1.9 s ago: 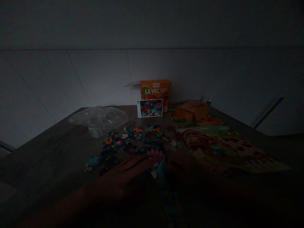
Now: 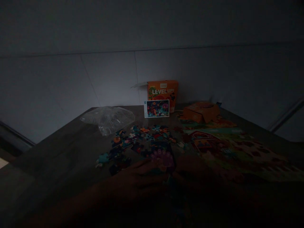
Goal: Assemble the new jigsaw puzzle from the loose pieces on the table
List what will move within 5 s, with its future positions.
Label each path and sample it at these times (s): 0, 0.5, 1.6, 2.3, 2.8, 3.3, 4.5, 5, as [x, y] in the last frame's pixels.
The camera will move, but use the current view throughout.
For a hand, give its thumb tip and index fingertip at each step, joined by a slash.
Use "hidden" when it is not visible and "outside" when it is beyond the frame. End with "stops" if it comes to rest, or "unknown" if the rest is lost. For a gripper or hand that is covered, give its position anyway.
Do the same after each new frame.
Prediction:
teal puzzle piece: hidden hidden hidden [167, 182] [162, 184] [162, 191] stops
left hand: [152, 197]/[166, 188] [153, 199]/[162, 192] [159, 220]/[167, 212] [150, 179]/[161, 180] [153, 186]/[154, 177] [150, 192]/[154, 178] [152, 196]/[154, 187] [150, 182]/[154, 181]
right hand: [172, 173]/[176, 180] [171, 189]/[170, 191] [171, 205]/[168, 210] [173, 179]/[172, 182] [170, 183]/[166, 179] [170, 181]/[162, 173] [176, 188]/[168, 188] [177, 189]/[173, 192]

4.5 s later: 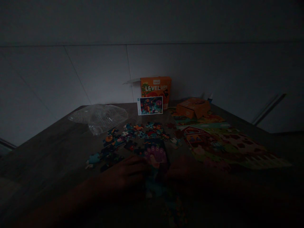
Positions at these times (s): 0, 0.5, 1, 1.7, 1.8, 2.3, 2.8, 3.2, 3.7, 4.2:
left hand: [145, 193]/[148, 184] [143, 179]/[147, 178] [145, 183]/[147, 180] [145, 184]/[150, 182] [145, 184]/[151, 182] [144, 185]/[151, 183] [144, 186]/[150, 183] [144, 187]/[150, 185] stops
right hand: [169, 183]/[161, 183] [170, 184]/[167, 187] [170, 185]/[167, 187] [169, 185]/[168, 188] [169, 185]/[167, 188] [170, 186]/[169, 189] [170, 187]/[168, 189] [170, 186]/[169, 190] [170, 186]/[171, 190] [170, 186]/[172, 191]

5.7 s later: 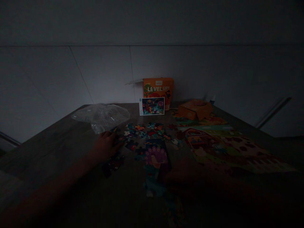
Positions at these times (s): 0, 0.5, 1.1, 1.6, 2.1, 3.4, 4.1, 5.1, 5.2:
white and green puzzle piece: [175, 142] [175, 142] [175, 142] [174, 142] [174, 143] [157, 160] [157, 177] [152, 163] [152, 165]
assembled puzzle section with purple peacock: [157, 157] [157, 157] [157, 157] [157, 157] [157, 157] [157, 157] [157, 157] [155, 151] [155, 150]
left hand: [122, 142]/[118, 140] [122, 139]/[120, 140] [134, 162]/[144, 154] [134, 162]/[144, 154] [134, 162]/[145, 154] [138, 187]/[158, 170] [141, 199]/[155, 188] [141, 182]/[155, 172] [142, 183]/[156, 175]
right hand: [171, 188]/[167, 189] [171, 188]/[166, 187] [175, 146]/[177, 142] [176, 146]/[176, 139] [175, 148]/[174, 144] [168, 167]/[164, 163] [168, 182]/[164, 182] [174, 210]/[165, 195] [172, 206]/[165, 192]

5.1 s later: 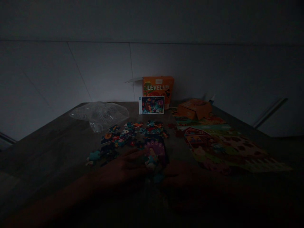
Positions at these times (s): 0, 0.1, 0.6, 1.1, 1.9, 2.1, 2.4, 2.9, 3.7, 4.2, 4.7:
white and green puzzle piece: [152, 162] [151, 164] [150, 165] [151, 172] [151, 176] [151, 176] [151, 176] [150, 177] stops
assembled puzzle section with purple peacock: [155, 150] [154, 149] [153, 144] stops
left hand: [140, 181]/[155, 171] [142, 182]/[156, 174] [140, 189]/[155, 183] [138, 186]/[153, 179] [140, 185]/[150, 181] [140, 184]/[149, 181] [140, 183]/[149, 182] [141, 183]/[148, 181] [140, 186]/[146, 183] stops
right hand: [173, 209]/[164, 194] [171, 204]/[164, 190] [167, 190]/[156, 171] [167, 189]/[154, 178] [165, 189]/[159, 182] [166, 189]/[158, 181] [166, 189]/[158, 181] [166, 188]/[158, 183] [165, 187]/[159, 183] stops

